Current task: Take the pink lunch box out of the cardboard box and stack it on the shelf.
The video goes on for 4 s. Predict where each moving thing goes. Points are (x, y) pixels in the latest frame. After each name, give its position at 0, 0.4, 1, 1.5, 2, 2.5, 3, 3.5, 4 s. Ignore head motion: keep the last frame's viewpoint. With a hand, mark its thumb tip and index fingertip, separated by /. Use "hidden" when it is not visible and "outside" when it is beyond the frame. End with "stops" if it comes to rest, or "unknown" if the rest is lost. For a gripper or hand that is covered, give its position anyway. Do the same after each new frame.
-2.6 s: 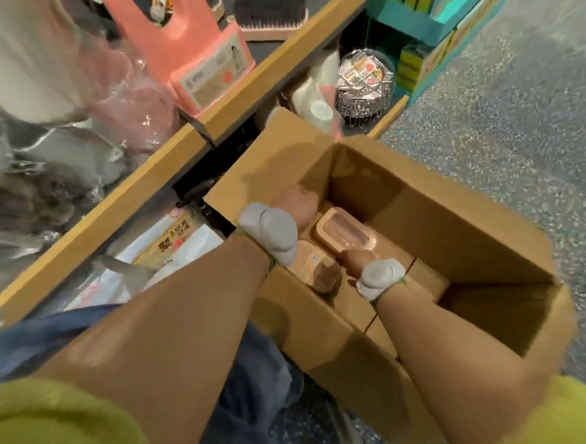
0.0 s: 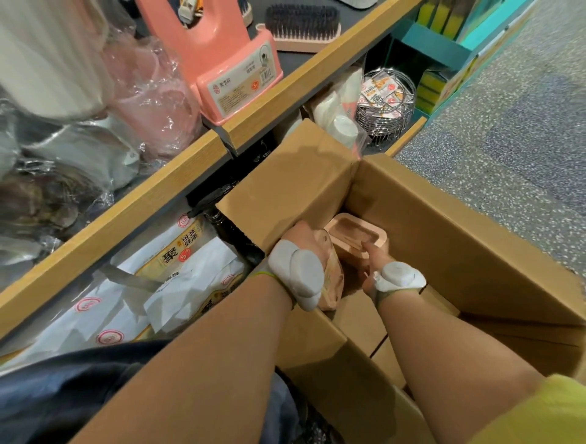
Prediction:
pink lunch box with yellow label: (330, 272) (328, 269) (303, 220) (78, 57) hidden hidden hidden hidden hidden
pink lunch box with recessed top: (355, 237) (357, 236) (361, 233) (289, 81) hidden hidden hidden hidden hidden
left hand: (318, 245)/(306, 235) (319, 237)/(304, 230) (283, 192)/(267, 182) outside unknown

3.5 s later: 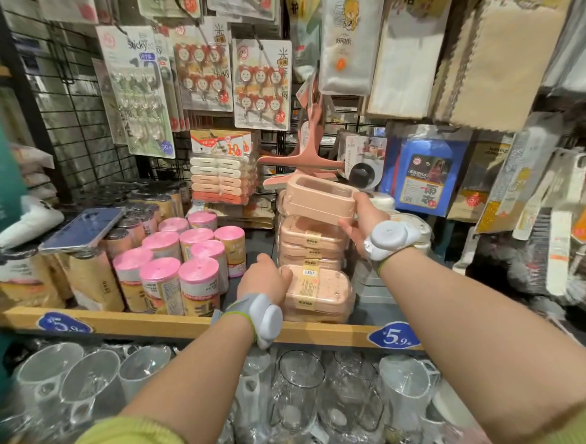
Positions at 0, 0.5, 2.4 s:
left hand: (281, 266)/(266, 267) (283, 261)/(269, 265) (277, 191)/(283, 198)
right hand: (352, 195)/(350, 205) (354, 197)/(350, 202) (339, 195)/(340, 197)

